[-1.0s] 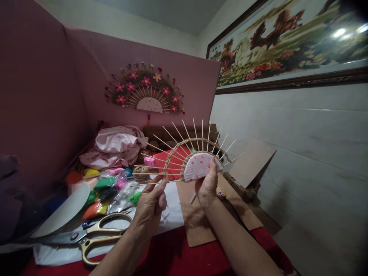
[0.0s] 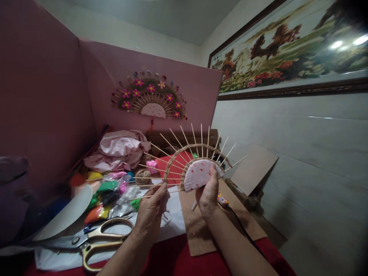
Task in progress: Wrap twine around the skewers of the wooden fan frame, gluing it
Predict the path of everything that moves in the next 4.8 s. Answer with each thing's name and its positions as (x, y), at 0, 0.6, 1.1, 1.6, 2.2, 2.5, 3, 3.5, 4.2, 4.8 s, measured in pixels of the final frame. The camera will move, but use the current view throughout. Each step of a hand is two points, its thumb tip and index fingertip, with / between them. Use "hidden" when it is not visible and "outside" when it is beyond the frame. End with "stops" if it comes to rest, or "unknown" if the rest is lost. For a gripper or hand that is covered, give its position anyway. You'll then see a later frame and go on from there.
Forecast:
wooden skewer fan frame with pink base and twine: (194, 160) (197, 158) (199, 159) (199, 160) (200, 160) (200, 160) (201, 155) (199, 161) (190, 166) (193, 164)
left hand: (168, 184)/(166, 186) (169, 185)/(167, 190) (172, 188)/(171, 186) (174, 189)/(175, 190) (175, 196)/(176, 189) (174, 196)/(179, 192) (170, 192)/(169, 196) (169, 191)/(170, 190) (182, 195)/(183, 194) (183, 194)/(182, 196)
right hand: (214, 166)/(207, 165) (189, 173)/(186, 170) (197, 167)/(191, 165) (197, 168)/(193, 166) (198, 167)/(191, 168) (199, 167)/(192, 167) (195, 167)/(192, 166) (203, 165)/(200, 165) (192, 170)/(188, 171) (196, 169)/(192, 169)

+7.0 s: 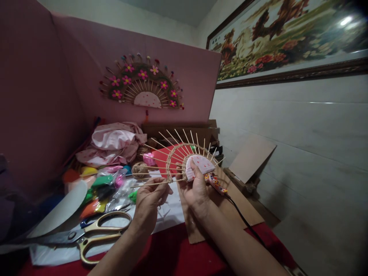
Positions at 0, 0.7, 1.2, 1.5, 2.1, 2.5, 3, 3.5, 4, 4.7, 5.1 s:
wooden skewer fan frame with pink base and twine: (189, 157) (191, 158) (192, 157) (191, 156) (190, 158) (188, 158) (189, 157) (192, 155) (192, 154) (192, 151) (194, 150)
left hand: (168, 180)/(167, 183) (169, 182)/(165, 179) (169, 180)/(165, 179) (170, 180)/(163, 180) (169, 181)/(166, 181) (168, 180)/(167, 181) (171, 182)/(171, 181) (166, 179)/(170, 193) (165, 178)/(169, 189) (165, 175)/(164, 188) (165, 176)/(167, 179)

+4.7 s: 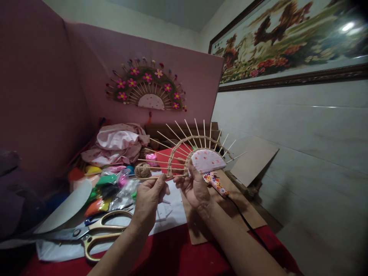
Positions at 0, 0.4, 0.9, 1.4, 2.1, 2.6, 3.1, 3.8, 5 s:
left hand: (168, 175)/(168, 188) (169, 176)/(171, 179) (169, 176)/(168, 181) (170, 176)/(168, 180) (168, 178)/(171, 179) (169, 177)/(170, 186) (146, 168)/(148, 169) (145, 167)/(147, 166) (157, 173)/(158, 170)
right hand: (187, 163)/(183, 167) (187, 162)/(182, 166) (185, 165)/(181, 171) (184, 165)/(180, 171) (188, 162)/(182, 165) (187, 162)/(183, 166) (190, 159)/(183, 160) (193, 157)/(189, 160) (188, 163)/(180, 164)

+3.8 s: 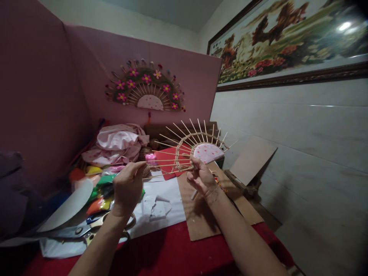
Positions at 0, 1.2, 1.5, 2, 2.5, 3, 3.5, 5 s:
wooden skewer fan frame with pink base and twine: (197, 146) (188, 148) (181, 150) (180, 153) (182, 153) (182, 152) (183, 152) (188, 151)
left hand: (145, 166)/(147, 165) (157, 172)/(157, 169) (167, 177)/(167, 179) (164, 174)/(162, 172) (159, 171)/(159, 172) (158, 170)/(157, 170) (154, 168)/(153, 170) (159, 171)/(159, 169)
right hand: (192, 156)/(188, 159) (186, 162)/(179, 163) (179, 169)/(171, 169) (177, 170)/(170, 171) (180, 168)/(171, 168) (180, 167)/(170, 167) (180, 166)/(173, 169) (185, 164)/(177, 164)

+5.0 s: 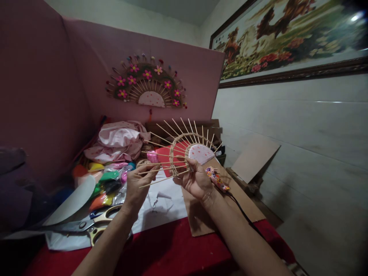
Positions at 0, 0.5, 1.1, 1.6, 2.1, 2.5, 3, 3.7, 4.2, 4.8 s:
left hand: (160, 167)/(160, 166) (162, 168)/(161, 168) (159, 166)/(159, 166) (159, 166)/(159, 168) (157, 167)/(157, 166) (164, 172)/(164, 164) (168, 171)/(170, 172) stops
right hand: (186, 161)/(179, 161) (185, 161)/(178, 161) (185, 161)/(176, 159) (186, 161)/(178, 161) (188, 158)/(178, 158) (189, 157)/(180, 154) (192, 155)/(183, 151) (188, 158)/(180, 154) stops

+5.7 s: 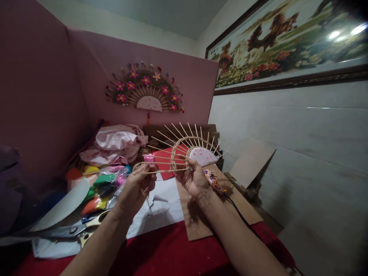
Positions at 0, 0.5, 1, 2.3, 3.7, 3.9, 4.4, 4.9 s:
left hand: (155, 168)/(154, 168) (163, 175)/(164, 173) (167, 178)/(169, 178) (155, 166)/(157, 174) (160, 174)/(168, 170) (166, 177)/(169, 172) (168, 180)/(168, 173) (162, 177)/(167, 172)

